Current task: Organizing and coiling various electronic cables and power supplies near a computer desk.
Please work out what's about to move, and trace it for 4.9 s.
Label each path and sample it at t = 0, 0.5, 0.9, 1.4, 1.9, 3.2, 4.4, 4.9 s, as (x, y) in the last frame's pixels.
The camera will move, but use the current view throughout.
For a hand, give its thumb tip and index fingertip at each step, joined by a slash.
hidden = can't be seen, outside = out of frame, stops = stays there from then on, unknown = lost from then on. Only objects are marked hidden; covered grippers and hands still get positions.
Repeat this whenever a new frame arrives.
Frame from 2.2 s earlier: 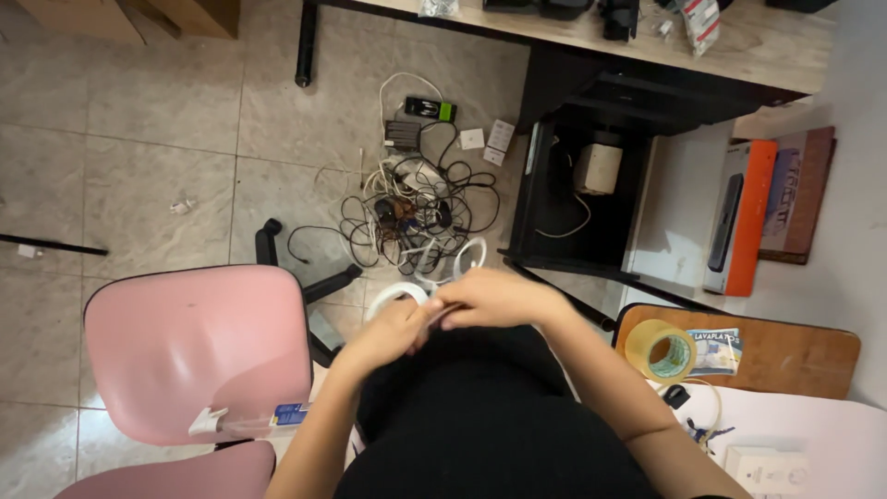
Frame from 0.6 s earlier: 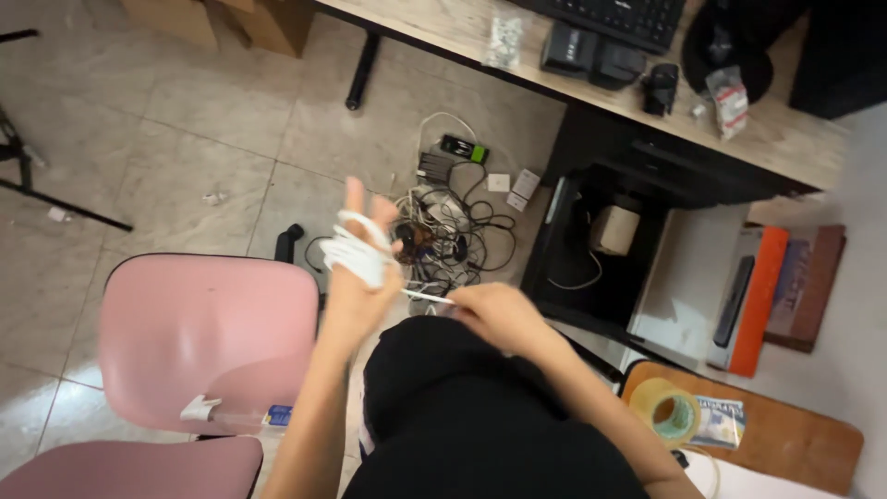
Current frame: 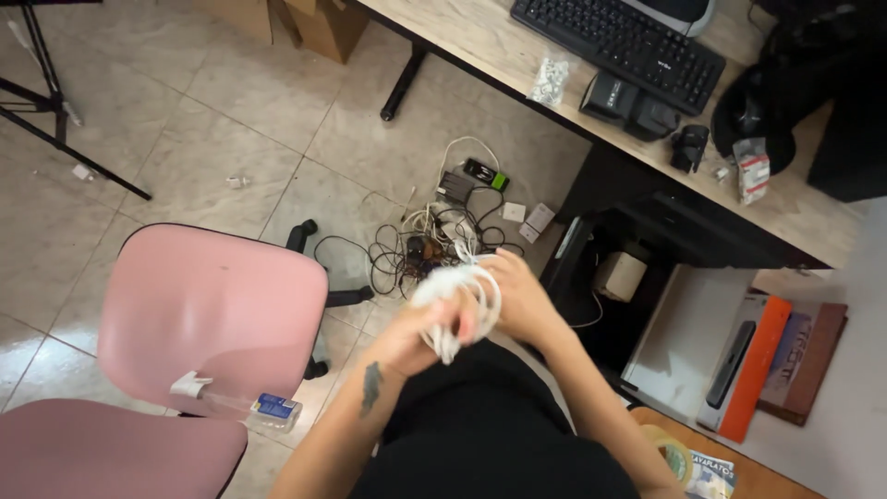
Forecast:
white cable: (456, 298) (461, 317) (385, 242) (455, 366) (400, 310) (441, 321) (489, 395) (494, 299)
left hand: (438, 300)/(448, 319) (471, 334)/(464, 346) (395, 254)/(415, 261) (404, 368)/(423, 394) (438, 319)/(427, 341) (428, 297)/(440, 317) (457, 393)/(444, 407) (483, 313)/(474, 332)
right hand: (472, 308)/(467, 285) (487, 313)/(481, 299) (463, 324)/(463, 317) (491, 284)/(484, 275) (479, 335)/(480, 326) (463, 313)/(456, 304) (455, 351)/(441, 348) (481, 340)/(474, 328)

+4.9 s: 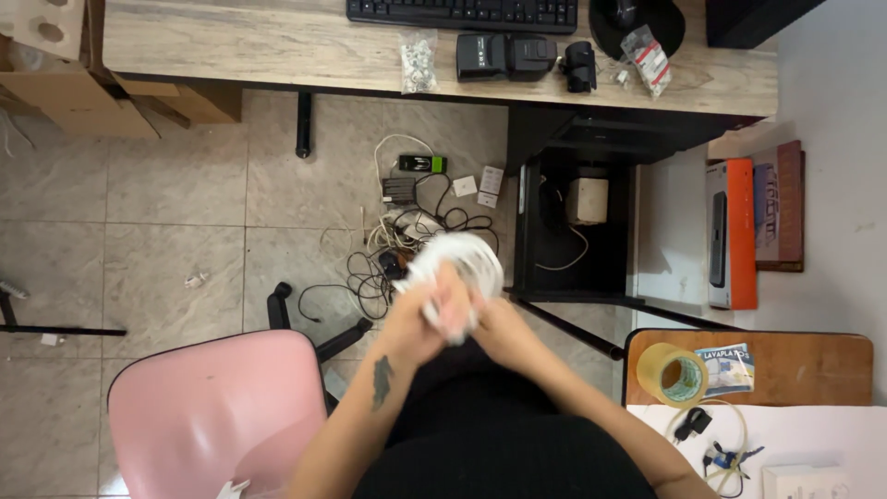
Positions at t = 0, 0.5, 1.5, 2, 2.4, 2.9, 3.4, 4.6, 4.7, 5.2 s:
white cable: (455, 272) (408, 259) (412, 256) (427, 261) (460, 268) (450, 272) (447, 269) (430, 271) (431, 273) (412, 274)
left hand: (435, 294)/(435, 314) (397, 248)/(405, 251) (414, 248)/(434, 240) (426, 258)/(451, 246) (447, 309)/(398, 239) (444, 287)/(432, 251) (444, 278)/(436, 252) (412, 252)/(421, 251) (413, 253)/(425, 252) (380, 248)/(385, 256)
right hand: (461, 313)/(452, 302) (451, 328)/(451, 309) (437, 304)/(445, 244) (435, 296)/(434, 268) (472, 276)/(465, 256) (453, 284)/(453, 262) (452, 278)/(446, 265) (453, 275)/(434, 270) (476, 262)/(437, 273) (456, 269)/(433, 282)

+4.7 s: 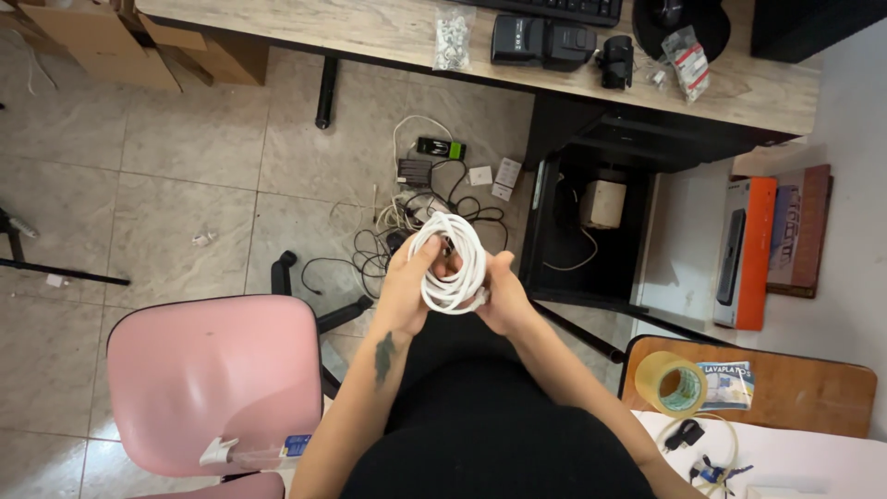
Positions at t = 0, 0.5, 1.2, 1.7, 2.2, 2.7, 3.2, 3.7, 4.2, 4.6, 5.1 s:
white cable: (449, 262) (429, 262) (434, 228) (466, 242) (509, 266) (467, 252) (513, 241) (553, 232) (557, 221) (563, 229) (543, 234)
left hand: (432, 241)/(444, 240) (399, 234)/(403, 243) (417, 220)/(405, 218) (473, 255)/(444, 236) (507, 281)/(495, 256) (451, 244)/(449, 231) (490, 233)/(480, 221) (519, 221)/(516, 225) (548, 206)/(543, 203) (559, 221)/(555, 214) (540, 221)/(544, 212)
right hand: (495, 254)/(454, 263) (474, 260)/(450, 271) (477, 285)/(471, 260) (468, 257)/(476, 243) (504, 240)/(543, 211) (491, 274)/(505, 231) (525, 251)/(529, 241) (551, 237)/(557, 236) (565, 226)/(571, 223) (572, 233)/(570, 227) (567, 227)/(553, 216)

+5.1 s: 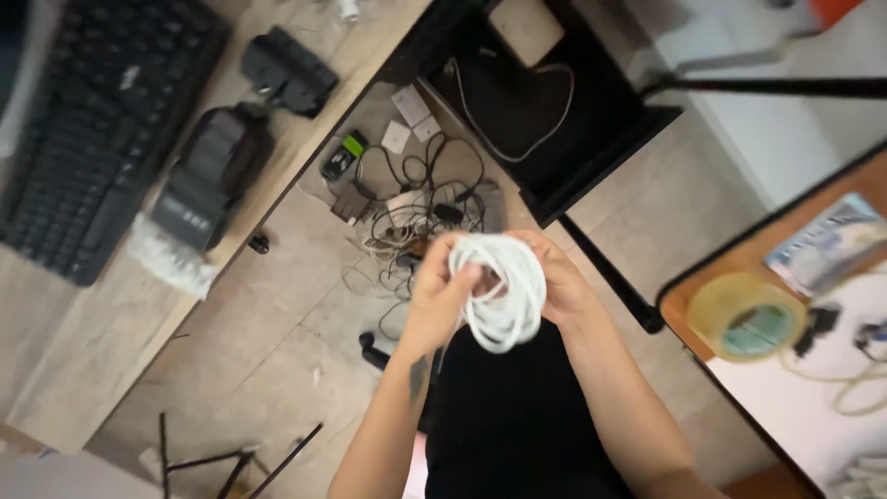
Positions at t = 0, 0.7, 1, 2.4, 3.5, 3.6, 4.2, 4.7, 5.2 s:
white cable: (499, 288) outside outside outside outside (338, 462) (508, 99) (533, 100) (571, 84)
left hand: (479, 274)/(476, 248) outside/(288, 493) outside outside outside/(231, 483) (259, 477)/(232, 416) (414, 183)/(419, 178) (439, 132)/(438, 130) (431, 174)/(436, 172)
right hand: (532, 247)/(499, 230) outside outside outside outside/(344, 479) (348, 478)/(341, 423) (509, 108)/(518, 95) (539, 92)/(547, 90) (570, 107)/(562, 106)

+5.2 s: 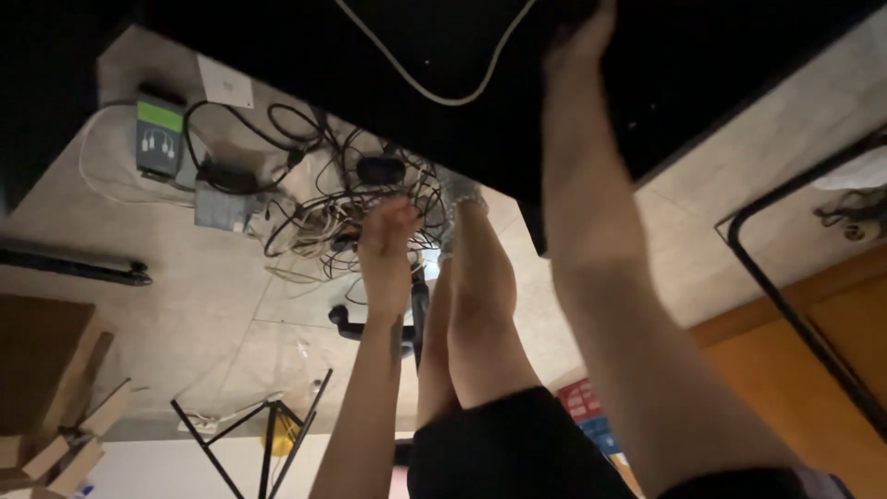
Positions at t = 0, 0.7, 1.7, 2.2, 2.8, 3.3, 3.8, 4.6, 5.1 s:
black VGA cable with blue connectors: (381, 187) (381, 187) (330, 211) (255, 439) outside outside outside outside outside
left hand: (402, 218)/(409, 206) (389, 366)/(392, 357) (348, 401)/(341, 395) outside outside outside outside unknown
right hand: outside (442, 242)/(437, 233) (255, 234)/(243, 220) outside unknown

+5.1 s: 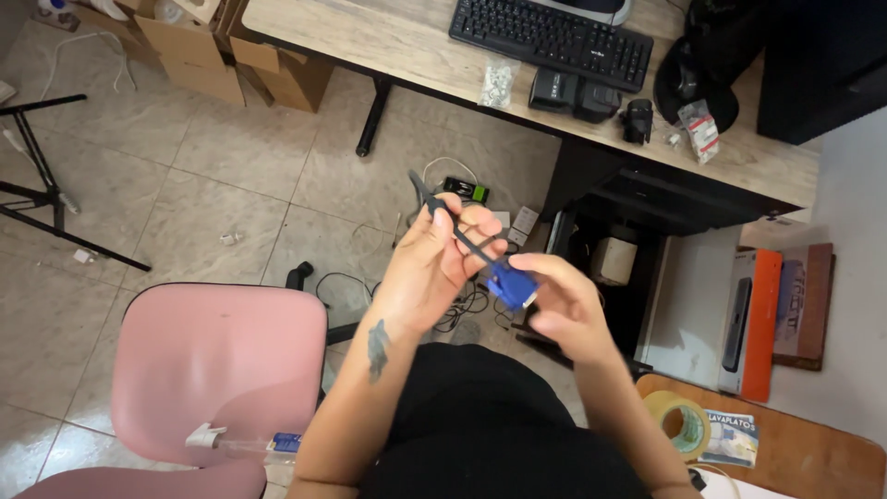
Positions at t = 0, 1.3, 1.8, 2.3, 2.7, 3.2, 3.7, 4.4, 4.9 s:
black VGA cable with blue connectors: (474, 247) (621, 257) (536, 357) (536, 306) (650, 282) (576, 317) (517, 326) (536, 298) (523, 315)
left hand: (432, 207)/(452, 206) (493, 292)/(484, 287) (511, 308)/(493, 285) (505, 333)/(492, 318) (518, 331)/(521, 329) (516, 312)/(510, 297) (503, 354)/(487, 332) (493, 358)/(482, 344) (470, 338)/(483, 329)
right hand: (529, 319)/(517, 261) (688, 276)/(609, 265) (583, 392)/(550, 405) (520, 327)/(508, 328) (786, 309)/(677, 293) (679, 354)/(589, 393) (503, 351)/(493, 360) (507, 313)/(496, 318) (498, 364)/(489, 354)

